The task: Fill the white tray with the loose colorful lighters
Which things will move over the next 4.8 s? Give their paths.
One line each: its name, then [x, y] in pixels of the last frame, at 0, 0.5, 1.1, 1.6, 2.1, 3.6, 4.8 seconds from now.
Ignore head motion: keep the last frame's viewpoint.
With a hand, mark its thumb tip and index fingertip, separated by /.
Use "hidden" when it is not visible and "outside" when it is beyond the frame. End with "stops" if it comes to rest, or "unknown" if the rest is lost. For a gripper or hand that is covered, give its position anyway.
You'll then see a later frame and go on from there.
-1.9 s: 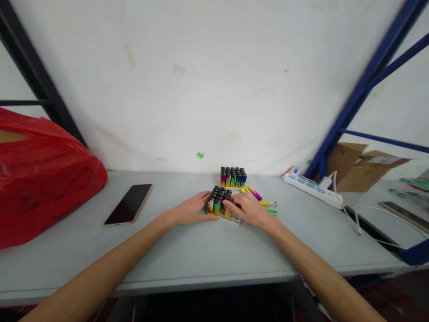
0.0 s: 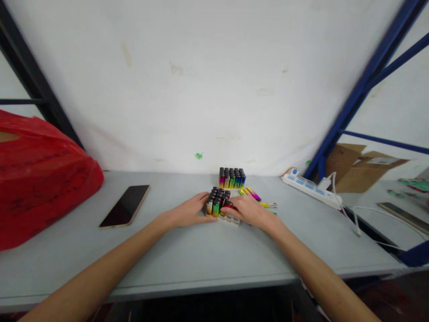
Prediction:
magenta and gold lighter: [254, 194] [254, 194] [258, 189] [257, 182] [240, 194] [227, 209] [224, 209]
right hand: [219, 210]/[229, 213] [219, 210]/[235, 215] [256, 189]/[257, 192] [254, 174]/[253, 180] [236, 181]/[241, 198] [224, 205]/[232, 207] [256, 192]/[257, 193]

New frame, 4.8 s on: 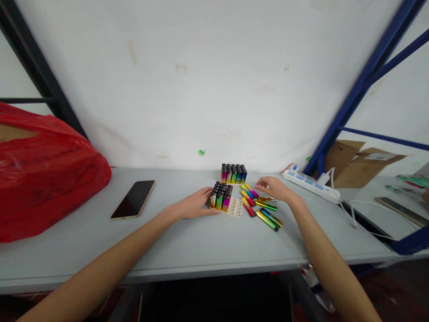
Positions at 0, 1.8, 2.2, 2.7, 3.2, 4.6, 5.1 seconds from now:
silver and gold lighter: [266, 199] [256, 181] [243, 186] [242, 189] [236, 192] stops
right hand: [256, 186]/[257, 188] [253, 170]/[250, 180] [239, 177]/[249, 190] [238, 179]/[240, 189] [232, 185]/[240, 195] [248, 187]/[251, 189] [246, 195]/[250, 196]

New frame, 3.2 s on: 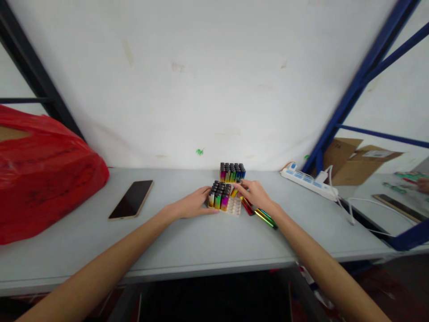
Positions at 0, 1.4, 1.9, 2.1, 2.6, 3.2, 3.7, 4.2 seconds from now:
red and gold lighter: [247, 197] [247, 197] [248, 197] [247, 196] [248, 175] [248, 178] stops
right hand: [231, 184]/[239, 194] [247, 186]/[250, 188] [245, 194]/[249, 195] [245, 196]/[249, 198] [246, 176]/[248, 178] [244, 173]/[245, 177] [240, 175]/[246, 186] [238, 176]/[244, 186]

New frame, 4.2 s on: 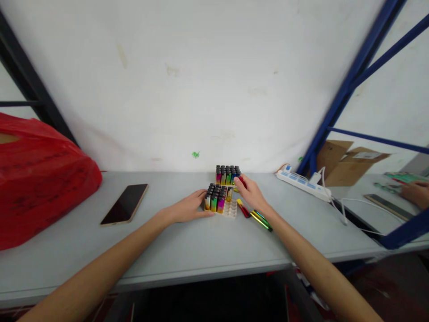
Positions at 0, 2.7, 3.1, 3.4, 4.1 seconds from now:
red and gold lighter: [241, 182] [229, 197] stops
blue and gold lighter: hidden [253, 186] [242, 176] [243, 184] [236, 193]
right hand: [234, 178]/[239, 189] [248, 185]/[250, 181] [237, 174]/[238, 178] [234, 181]/[243, 191] [233, 186]/[237, 194]

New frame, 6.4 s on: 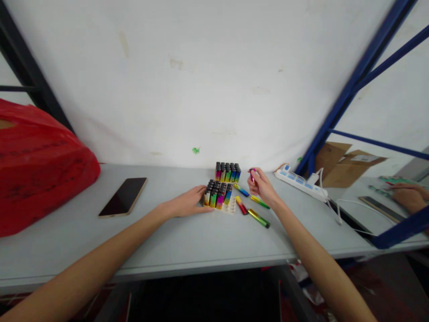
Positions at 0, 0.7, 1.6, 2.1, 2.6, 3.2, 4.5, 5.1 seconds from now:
magenta and gold lighter: [253, 178] [242, 186] [228, 200] stops
green and gold lighter: [261, 202] hidden hidden hidden [261, 202] [255, 182] [243, 189] [239, 192]
right hand: [250, 170]/[249, 174] [233, 183]/[239, 193] [224, 196]/[236, 204] [221, 200]/[234, 207] [256, 202]/[262, 200] [252, 180]/[254, 182] [235, 185]/[243, 197] [232, 189]/[240, 198]

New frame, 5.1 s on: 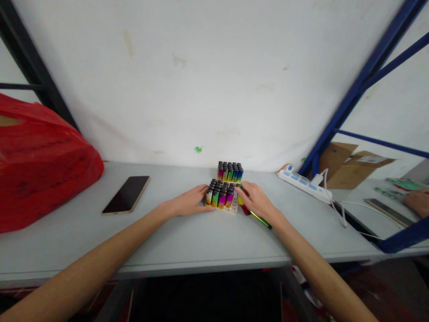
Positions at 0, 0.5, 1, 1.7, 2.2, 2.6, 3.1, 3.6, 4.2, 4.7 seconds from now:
green and gold lighter: [241, 191] [229, 201] stops
blue and gold lighter: hidden hidden [243, 190] [249, 184] [251, 184] [253, 185] [251, 187] [240, 192] [237, 195] [236, 195]
right hand: [235, 188]/[242, 197] [226, 199]/[237, 207] [242, 186]/[246, 197] [249, 179]/[249, 181] unknown

